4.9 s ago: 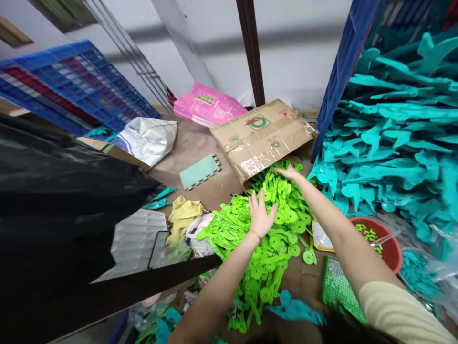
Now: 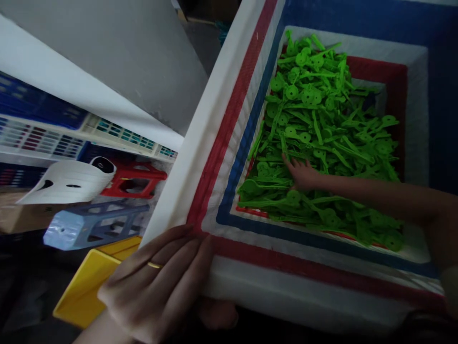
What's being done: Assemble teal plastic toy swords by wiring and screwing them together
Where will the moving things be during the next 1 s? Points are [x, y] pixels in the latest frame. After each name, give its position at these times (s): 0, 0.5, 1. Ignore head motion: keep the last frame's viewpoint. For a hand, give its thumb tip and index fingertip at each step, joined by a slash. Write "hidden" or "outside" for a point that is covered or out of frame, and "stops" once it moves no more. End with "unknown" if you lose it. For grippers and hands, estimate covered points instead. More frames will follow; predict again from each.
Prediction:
right hand: [286, 193]/[282, 155] [284, 202]/[276, 164] [285, 203]/[273, 167]

